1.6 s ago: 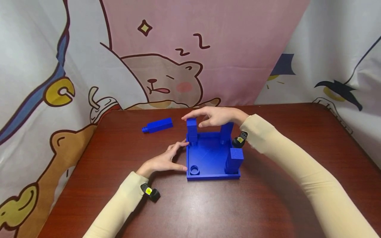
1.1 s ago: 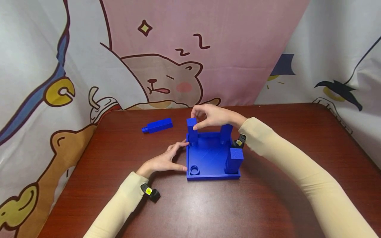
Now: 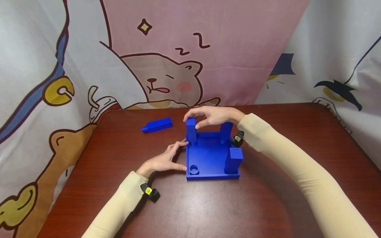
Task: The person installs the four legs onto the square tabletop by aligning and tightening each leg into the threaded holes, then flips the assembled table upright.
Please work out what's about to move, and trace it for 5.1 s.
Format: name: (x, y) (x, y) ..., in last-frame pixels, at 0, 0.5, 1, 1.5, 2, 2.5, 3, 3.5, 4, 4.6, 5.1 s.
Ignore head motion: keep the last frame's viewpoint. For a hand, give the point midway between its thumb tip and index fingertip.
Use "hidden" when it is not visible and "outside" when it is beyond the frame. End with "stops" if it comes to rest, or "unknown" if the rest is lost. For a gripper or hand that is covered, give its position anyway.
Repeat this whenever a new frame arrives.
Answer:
blue table leg: (158, 125) (158, 125) (158, 125) (158, 125) (158, 125) (159, 125) (159, 124) (157, 121) (156, 121) (165, 131) (180, 143)
left hand: (192, 156) (192, 156) (191, 154) (176, 138) (163, 124) (167, 119) (170, 120) (165, 115) (161, 112) (168, 123) (181, 136)
right hand: (193, 125) (194, 125) (196, 120) (211, 116) (224, 119) (230, 120) stops

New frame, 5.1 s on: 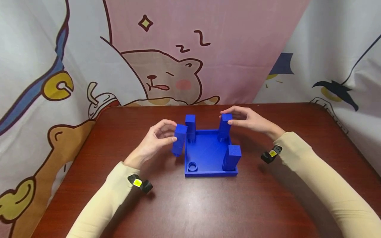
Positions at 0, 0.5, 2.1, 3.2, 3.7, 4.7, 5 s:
blue table leg: (179, 139) (189, 149) (212, 152) (212, 146) (209, 148) (194, 153) (188, 158)
left hand: (180, 133) (189, 141) (215, 151) (217, 148) (213, 143) (196, 154) (192, 159)

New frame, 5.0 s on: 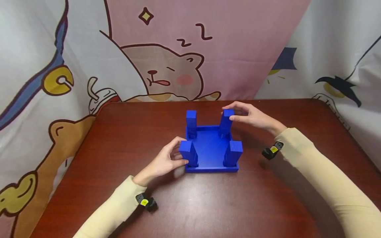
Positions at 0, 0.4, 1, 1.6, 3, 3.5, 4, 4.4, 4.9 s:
left hand: (193, 155) (196, 153) (196, 148) (202, 149) (200, 145) (198, 148) (200, 147) (197, 144) (199, 148)

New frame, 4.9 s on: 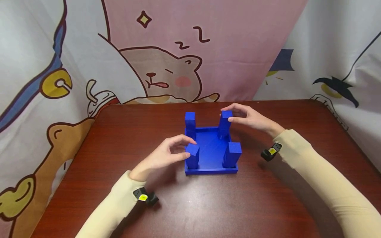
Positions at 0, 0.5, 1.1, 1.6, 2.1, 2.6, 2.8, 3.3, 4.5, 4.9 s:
blue square tabletop: (210, 152) (210, 152) (210, 152) (210, 152) (210, 152) (210, 152) (210, 152) (212, 147) (208, 127) (213, 119)
blue table leg: (190, 125) (190, 125) (190, 125) (190, 125) (190, 125) (190, 125) (190, 125) (190, 118) (190, 113) hidden
blue table leg: (192, 155) (192, 155) (192, 156) (192, 156) (191, 156) (192, 156) (192, 156) (192, 144) (180, 109) (186, 96)
left hand: (198, 150) (197, 147) (196, 153) (196, 151) (196, 151) (195, 153) (195, 153) (196, 134) (180, 99) (181, 108)
right hand: (230, 115) (229, 115) (229, 115) (229, 115) (229, 115) (234, 118) (237, 121) (240, 128) (236, 119) (241, 110)

